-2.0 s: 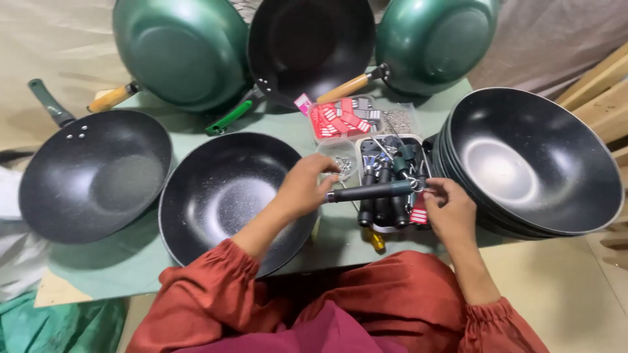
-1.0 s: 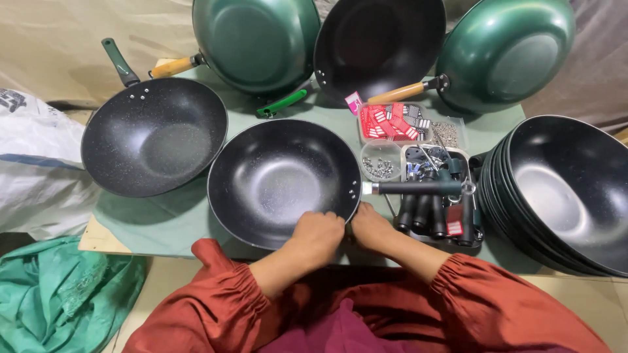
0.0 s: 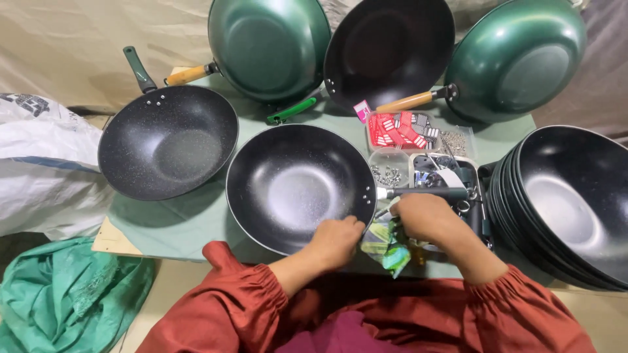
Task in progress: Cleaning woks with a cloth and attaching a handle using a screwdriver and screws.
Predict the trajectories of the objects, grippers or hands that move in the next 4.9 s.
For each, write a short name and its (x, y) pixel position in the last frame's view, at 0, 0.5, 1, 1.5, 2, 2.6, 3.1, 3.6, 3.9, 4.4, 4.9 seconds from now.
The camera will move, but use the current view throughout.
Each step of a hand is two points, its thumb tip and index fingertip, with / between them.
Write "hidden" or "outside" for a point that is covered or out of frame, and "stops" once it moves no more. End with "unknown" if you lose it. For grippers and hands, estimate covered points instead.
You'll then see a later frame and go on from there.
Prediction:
green and yellow patterned cloth: (386, 245) (372, 166) (350, 187) (338, 171) (326, 191) (273, 186) (337, 209) (293, 172) (331, 219) (317, 157) (286, 225)
left hand: (350, 240)/(356, 231) (349, 183)/(343, 181) (359, 197)/(357, 183) (329, 173)/(327, 168) (332, 211)/(334, 194) (288, 182)/(285, 183) (343, 216)/(340, 205) (307, 187)/(299, 180) (330, 226)/(329, 218) (320, 172)/(324, 158) (304, 218)/(297, 211)
right hand: (410, 222)/(401, 221) (403, 179)/(392, 164) (361, 198)/(356, 159) (365, 169)/(358, 163) (402, 201)/(394, 186) (402, 209)/(394, 193) stops

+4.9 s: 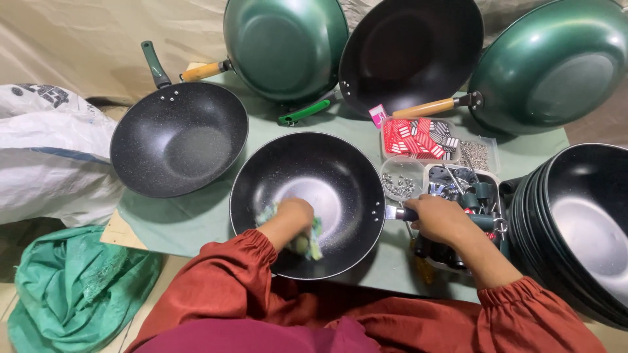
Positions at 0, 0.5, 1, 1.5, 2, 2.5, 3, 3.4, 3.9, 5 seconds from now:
green and yellow patterned cloth: (292, 231) (346, 211) (291, 195) (355, 198) (279, 174) (349, 214) (348, 164) (291, 140) (259, 175) (373, 240)
left hand: (311, 226)/(304, 218) (354, 218)/(352, 213) (310, 194)/(306, 197) (345, 217)/(353, 215) (296, 197)/(296, 185) (353, 232)/(357, 226) (357, 172)/(370, 159) (303, 136)/(312, 123) (260, 170)/(265, 151) (361, 265)/(375, 240)

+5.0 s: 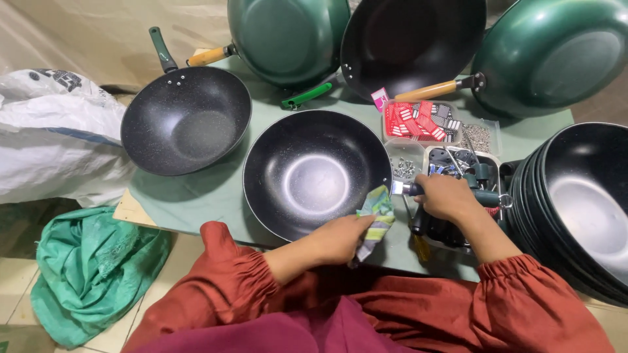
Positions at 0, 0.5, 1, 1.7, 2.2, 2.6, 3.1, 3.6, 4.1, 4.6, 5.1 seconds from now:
green and yellow patterned cloth: (373, 219) (384, 167) (368, 137) (337, 129) (283, 135) (257, 166) (291, 226) (371, 200) (324, 152) (314, 203) (372, 169)
left hand: (361, 242)/(375, 219) (394, 183)/(390, 157) (392, 140)/(380, 137) (349, 123)/(345, 118) (279, 131)/(270, 130) (246, 155)/(242, 157) (284, 213)/(289, 212) (353, 217)/(371, 203) (319, 163)/(319, 150) (323, 217)/(310, 212) (346, 203)/(368, 179)

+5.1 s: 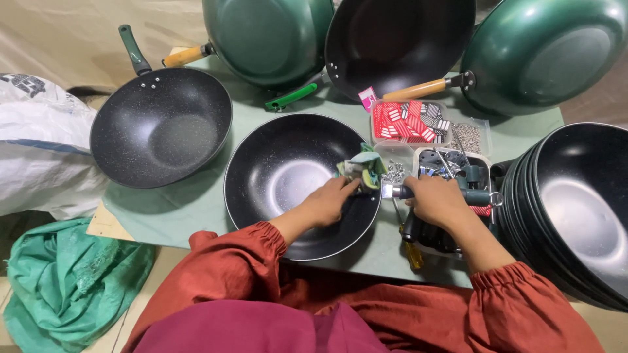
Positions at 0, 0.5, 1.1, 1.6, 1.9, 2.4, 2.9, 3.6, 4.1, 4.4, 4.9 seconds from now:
black wok with black and teal ring-tipped handle: (302, 186) (300, 185) (302, 183) (301, 183) (300, 181) (299, 181) (295, 181) (289, 177) stops
green and yellow patterned cloth: (362, 170) (297, 151) (343, 192) (373, 160) (367, 164) (370, 168) (423, 163) (392, 161) (455, 172) (486, 165) (432, 176)
left hand: (336, 205)/(358, 180) (299, 170)/(297, 174) (338, 226)/(346, 207) (388, 198)/(394, 180) (395, 205)/(391, 175) (390, 198)/(390, 167) (470, 212)/(462, 168) (409, 190)/(415, 164) (469, 194)/(483, 161) (502, 185)/(513, 173) (440, 184)/(442, 169)
right hand: (408, 202)/(407, 187) (416, 202)/(419, 185) (461, 204)/(469, 186) (472, 201)/(475, 182) (472, 204)/(478, 182) (471, 196)/(491, 169) (530, 163)/(491, 162) (500, 170)/(479, 165) (546, 166)/(479, 166) (556, 169)/(487, 163) (486, 172)/(488, 164)

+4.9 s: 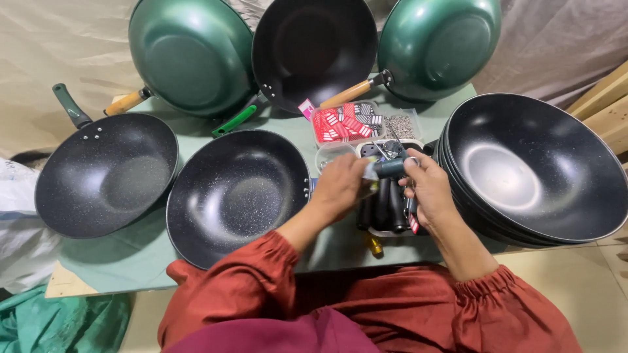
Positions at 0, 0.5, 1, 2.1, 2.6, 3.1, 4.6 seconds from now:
green and yellow patterned cloth: (361, 172) (327, 177) (394, 166) (313, 173) (311, 202) (295, 169) (205, 190)
left hand: (369, 177)/(368, 164) (333, 182)/(333, 169) (401, 171)/(400, 146) (317, 196)/(319, 183) (307, 228)/(306, 233) (287, 205)/(311, 183) (204, 186)/(195, 178)
right hand: (407, 159)/(409, 151) (416, 157)/(404, 154) (413, 157)/(403, 158) (413, 160)/(404, 157) (412, 155)/(401, 153) (412, 154)/(401, 152) (396, 165)/(404, 155)

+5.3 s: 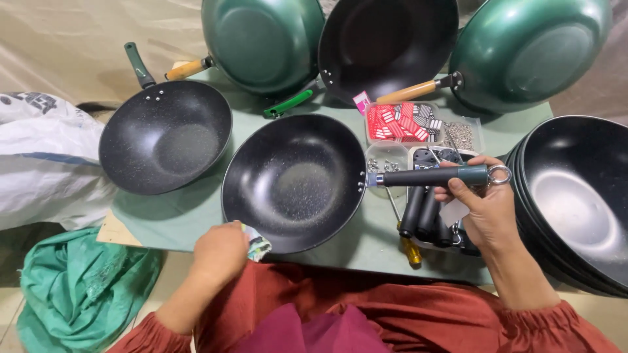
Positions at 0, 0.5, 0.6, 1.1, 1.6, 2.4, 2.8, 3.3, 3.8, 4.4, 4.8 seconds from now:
green and yellow patterned cloth: (250, 242) (349, 226) (358, 206) (353, 181) (332, 203) (283, 176) (318, 221) (325, 191) (282, 183) (379, 184) (368, 187)
left hand: (242, 233)/(237, 239) (344, 214)/(343, 199) (369, 215)/(358, 182) (361, 185)/(359, 160) (339, 220)/(353, 201) (301, 178)/(289, 158) (328, 213)/(309, 218) (342, 193)/(336, 184) (291, 183)/(292, 171) (377, 190)/(377, 164) (378, 193)/(373, 184)

